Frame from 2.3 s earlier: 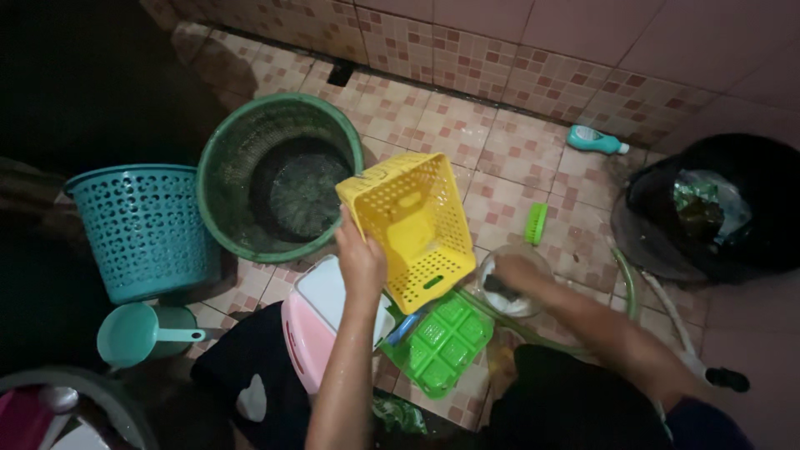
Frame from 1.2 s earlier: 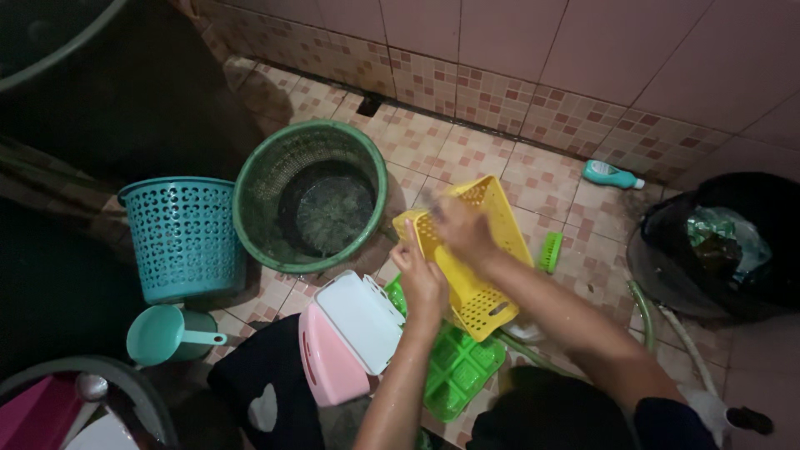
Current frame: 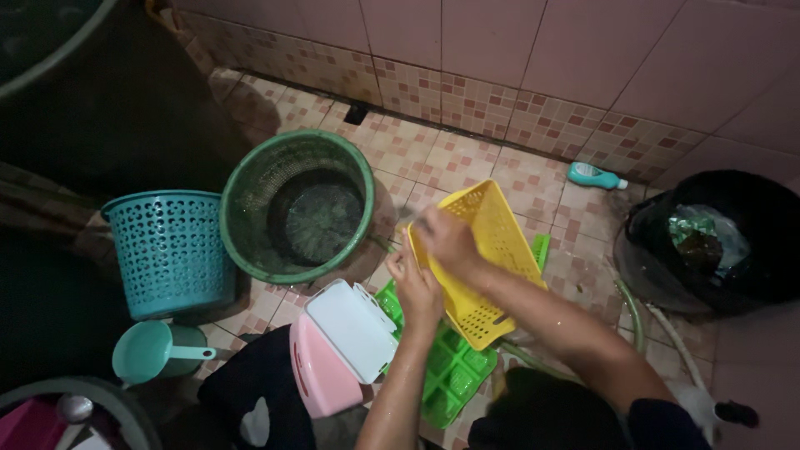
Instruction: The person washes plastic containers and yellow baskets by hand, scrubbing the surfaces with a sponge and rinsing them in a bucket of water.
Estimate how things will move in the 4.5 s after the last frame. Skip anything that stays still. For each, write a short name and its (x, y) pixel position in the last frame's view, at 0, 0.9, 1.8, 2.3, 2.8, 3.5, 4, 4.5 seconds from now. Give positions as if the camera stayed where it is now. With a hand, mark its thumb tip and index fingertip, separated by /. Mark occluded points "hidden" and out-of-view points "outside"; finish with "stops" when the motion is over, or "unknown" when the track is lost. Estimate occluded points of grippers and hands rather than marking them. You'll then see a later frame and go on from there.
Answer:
yellow perforated plastic basket: (478, 262) (465, 264) (460, 265) (431, 255) (425, 249) (445, 242) (451, 250) (453, 249)
dark scouring sponge: (421, 222) (486, 181) (436, 199) (533, 250) (512, 320) (517, 311) (521, 304) (447, 280)
left hand: (419, 269)/(402, 232) (412, 272)/(394, 236) (410, 265)/(387, 239) (384, 282)/(354, 259) (390, 291)/(354, 278) (422, 277)/(387, 260) (426, 281)/(403, 256) (433, 290)/(433, 287)
right hand: (425, 222)/(429, 213) (480, 179)/(489, 183) (452, 218)/(443, 198) (539, 229)/(537, 233) (510, 313)/(511, 312) (502, 333)/(509, 322) (534, 300)/(521, 292) (453, 276)/(457, 278)

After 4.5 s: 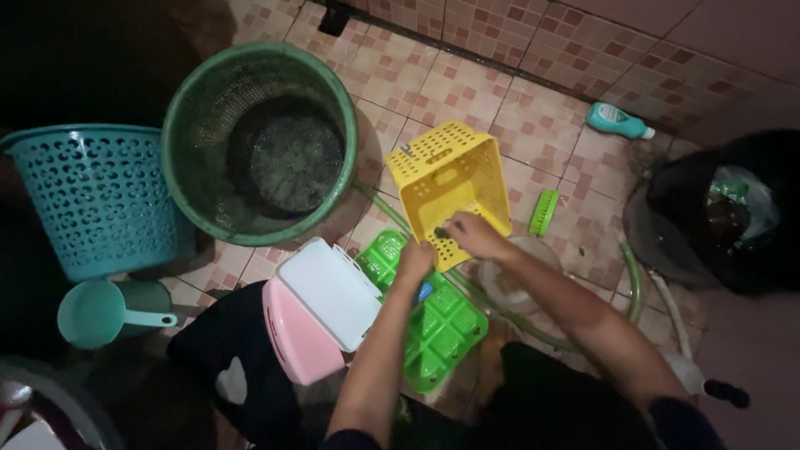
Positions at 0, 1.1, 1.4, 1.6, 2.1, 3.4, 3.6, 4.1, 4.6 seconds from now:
yellow perforated plastic basket: (450, 194) (467, 200) (496, 199) (495, 205) (471, 182) (389, 184) (392, 191) (411, 213) (402, 205)
dark scouring sponge: (442, 231) (454, 231) (479, 232) (494, 232) (489, 215) (351, 269) (370, 256) (394, 268) (385, 297)
left hand: (426, 240)/(425, 235) (437, 245)/(429, 234) (444, 249)/(433, 223) (435, 236)/(428, 226) (434, 219)/(419, 209) (388, 283)/(391, 271) (381, 286)/(379, 276) (374, 290)/(371, 275) (368, 287)/(367, 274)
right hand: (449, 227)/(453, 228) (454, 245)/(455, 236) (476, 256)/(485, 219) (486, 252)/(492, 232) (490, 237)/(491, 231) (377, 276)/(361, 265) (396, 279)/(393, 270) (410, 291)/(412, 282) (400, 309)/(400, 303)

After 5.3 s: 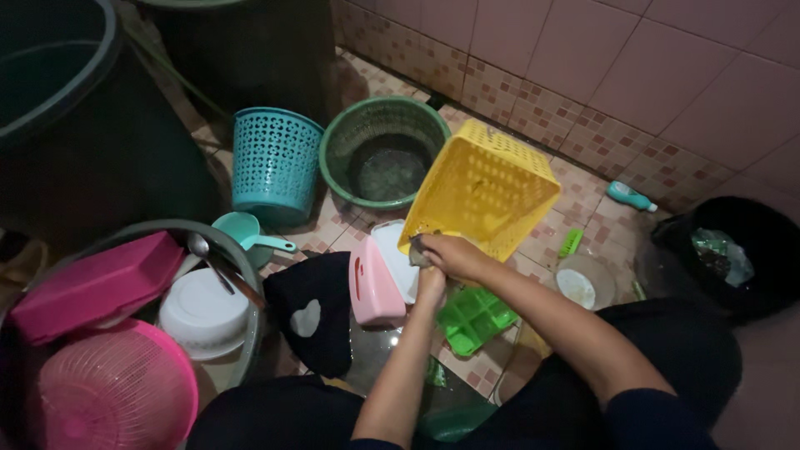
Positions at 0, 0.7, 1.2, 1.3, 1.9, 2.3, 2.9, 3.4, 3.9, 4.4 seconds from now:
yellow perforated plastic basket: (481, 194) (482, 205) (496, 220) (492, 218) (496, 213) (485, 195) (469, 190) (464, 188) (513, 205) (536, 218)
dark scouring sponge: (419, 251) (443, 235) (440, 234) (453, 251) (461, 265) (453, 239) (461, 231) (485, 216) (475, 222) (485, 225)
left hand: (441, 256)/(446, 250) (440, 259)/(441, 256) (444, 264)/(440, 250) (440, 260)/(436, 247) (434, 245)/(426, 230) (441, 248)/(447, 242) (435, 247)/(446, 246) (427, 247)/(433, 241) (452, 252)/(456, 245) (460, 259)/(447, 235)
right hand: (430, 251)/(423, 239) (443, 237)/(441, 233) (447, 237)/(444, 233) (449, 246)/(448, 242) (476, 278)/(472, 270) (470, 264)/(457, 246) (471, 258)/(459, 239) (486, 245)/(483, 231) (477, 231)/(475, 223) (487, 236)/(486, 225)

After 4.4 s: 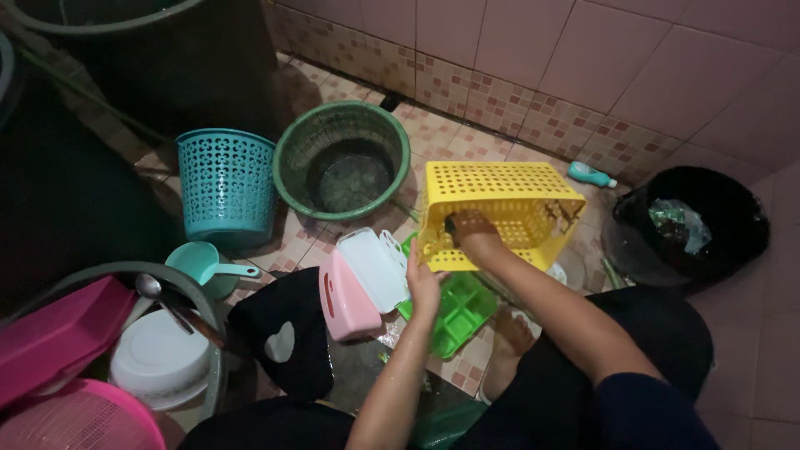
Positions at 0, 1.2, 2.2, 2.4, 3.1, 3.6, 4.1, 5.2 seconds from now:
yellow perforated plastic basket: (500, 215) (496, 208) (483, 201) (472, 192) (455, 191) (472, 199) (462, 202) (405, 209)
dark scouring sponge: (451, 226) hidden hidden (418, 226) (477, 203) (481, 212) (485, 221) hidden
left hand: (428, 265)/(413, 241) (441, 262)/(436, 248) (434, 259)/(432, 245) (429, 258)/(426, 245) (412, 254)/(404, 237) (412, 256)/(410, 239) (397, 243)/(400, 228) (423, 252)/(427, 248)
right hand: (454, 237)/(452, 226) (468, 232)/(462, 211) (455, 218)/(451, 207) (438, 235)/(428, 220) (445, 229)/(438, 227) (480, 210)/(476, 200) (498, 247)/(488, 227) (541, 269)/(543, 268)

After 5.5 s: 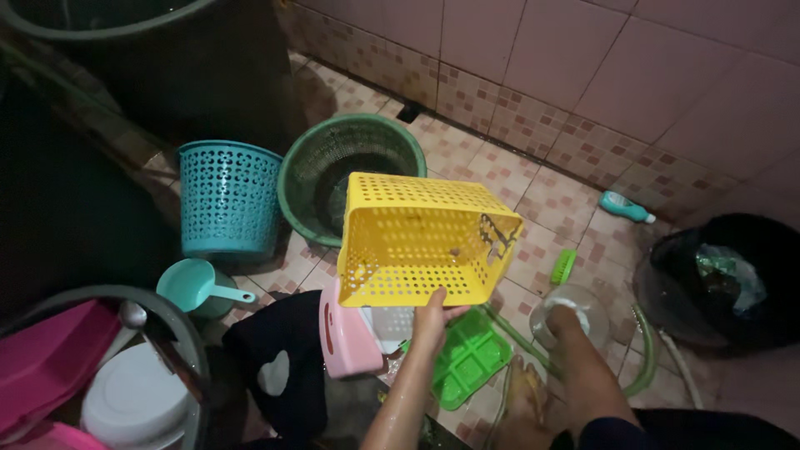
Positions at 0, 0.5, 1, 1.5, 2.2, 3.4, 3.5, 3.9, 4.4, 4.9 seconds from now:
yellow perforated plastic basket: (426, 240) (430, 226) (427, 239) (446, 232) (436, 229) (403, 231) (417, 229) (427, 228) (419, 208) (440, 210)
dark scouring sponge: hidden (523, 285) (484, 276) (449, 268) hidden (441, 289) (450, 280) (456, 294) (476, 270) (471, 277)
left hand: (442, 287)/(449, 283) (446, 278)/(450, 272) (437, 291)/(445, 286) (442, 290)/(439, 281) (433, 280)/(432, 274) (410, 282)/(411, 276) (418, 283)/(416, 277) (423, 284)/(420, 277) (417, 285)/(408, 273) (428, 288)/(409, 270)
right hand: (552, 330)/(555, 330) (517, 292)/(514, 290) (457, 292)/(460, 286) (453, 277)/(450, 262) (458, 302)/(460, 297) (461, 316)/(446, 290) (468, 308)/(458, 278) (465, 308)/(458, 288) (485, 291)/(474, 277) (467, 302)/(463, 278)

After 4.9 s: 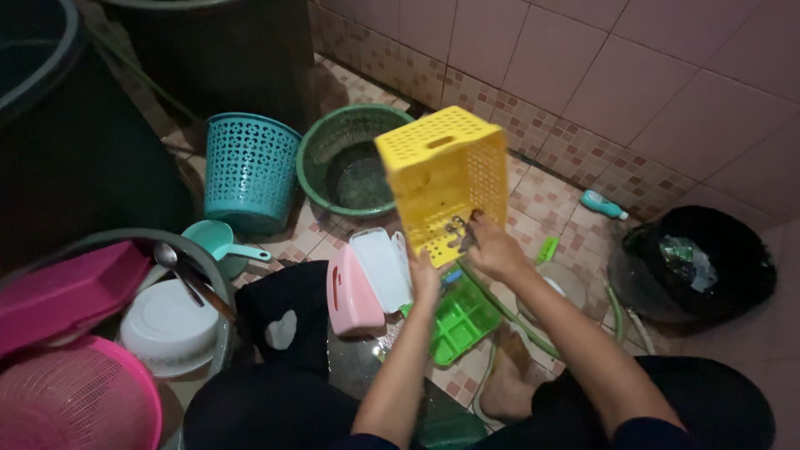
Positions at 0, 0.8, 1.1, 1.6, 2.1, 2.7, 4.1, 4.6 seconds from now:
yellow perforated plastic basket: (444, 184) (492, 196) (474, 190) (458, 183) (479, 196) (485, 188) (475, 216) (471, 203)
dark scouring sponge: (469, 235) (477, 229) (464, 242) (440, 266) (453, 231) hidden hidden hidden
left hand: (429, 252)/(413, 235) (439, 267)/(423, 242) (437, 258)/(417, 238) (434, 256)/(427, 236) (444, 265)/(432, 240) (440, 260)/(420, 233) (457, 278)/(464, 281) (434, 263)/(435, 254)
right hand: (464, 255)/(462, 236) (466, 259)/(482, 243) (479, 256)/(488, 248) (448, 263)/(440, 252) (452, 236)/(445, 230) (480, 245)/(496, 236) (479, 301)/(467, 289) (507, 259)/(492, 239)

